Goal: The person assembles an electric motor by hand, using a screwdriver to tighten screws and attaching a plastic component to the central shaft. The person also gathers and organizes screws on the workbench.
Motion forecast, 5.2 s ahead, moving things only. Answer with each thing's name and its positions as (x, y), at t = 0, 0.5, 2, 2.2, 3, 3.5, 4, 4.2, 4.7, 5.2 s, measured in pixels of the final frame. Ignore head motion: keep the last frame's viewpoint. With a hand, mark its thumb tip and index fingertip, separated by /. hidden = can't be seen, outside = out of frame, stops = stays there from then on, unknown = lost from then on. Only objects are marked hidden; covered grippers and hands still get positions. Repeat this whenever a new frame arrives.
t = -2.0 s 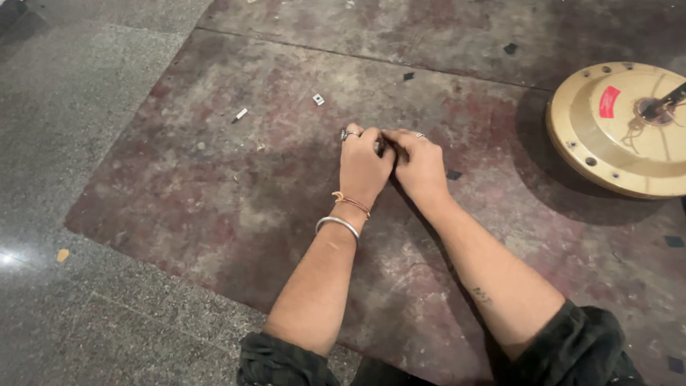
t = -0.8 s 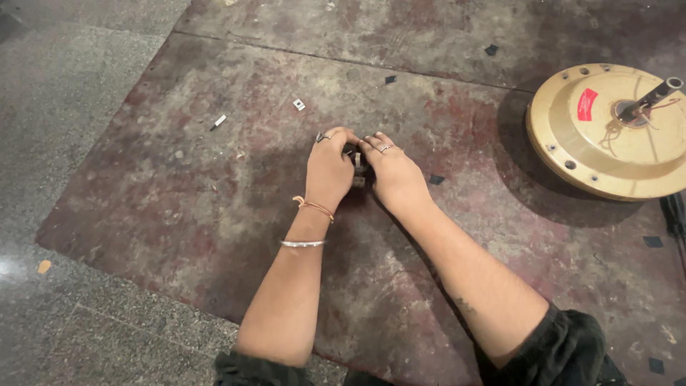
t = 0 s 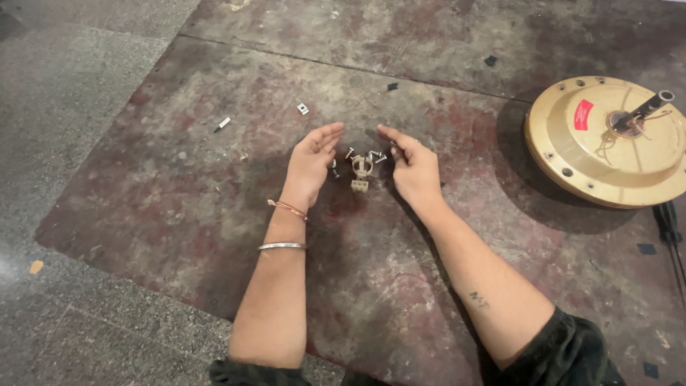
bunch of small silver screws: (375, 157) (375, 157) (371, 163) (372, 164) (387, 145) (364, 141) (362, 143) (361, 138) (374, 141) (376, 141)
left hand: (331, 155)/(338, 127) (340, 157)/(350, 133) (326, 152)/(336, 134) (329, 153)/(338, 136) (329, 159)/(338, 140) (340, 153)/(344, 145) (344, 145)/(350, 136) (341, 147)/(349, 134) (345, 150)/(353, 133) (350, 153)/(362, 133)
right hand: (395, 150)/(383, 127) (398, 145)/(403, 135) (377, 175)/(373, 153) (370, 177)/(375, 154) (388, 149)/(390, 136) (369, 167)/(366, 157) (378, 166)/(364, 157) (380, 164)/(363, 143) (389, 154)/(392, 130) (388, 151)/(384, 131)

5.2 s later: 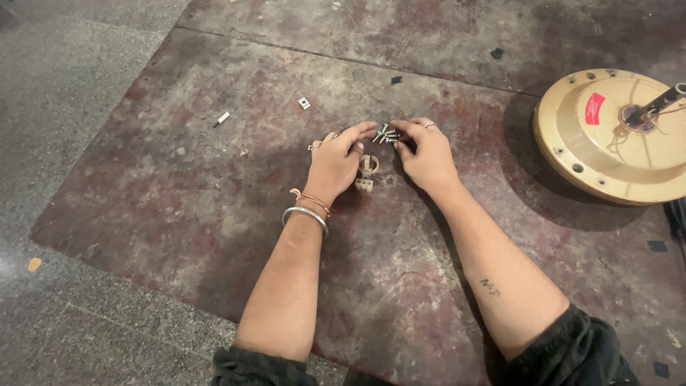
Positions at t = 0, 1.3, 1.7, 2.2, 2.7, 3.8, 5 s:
bunch of small silver screws: (386, 134) (383, 133) (380, 132) (379, 132) (382, 134) hidden (400, 136)
left hand: (359, 146)/(371, 126) (347, 144)/(348, 135) (359, 145)/(368, 127) (348, 144)/(358, 111) (357, 151)/(362, 105) (399, 204)/(378, 128) (506, 242)/(527, 190)
right hand: (397, 145)/(393, 124) (393, 144)/(389, 134) (391, 145)/(389, 135) (390, 145)/(388, 136) (392, 144)/(394, 124) (366, 179)/(380, 119) (488, 229)/(495, 172)

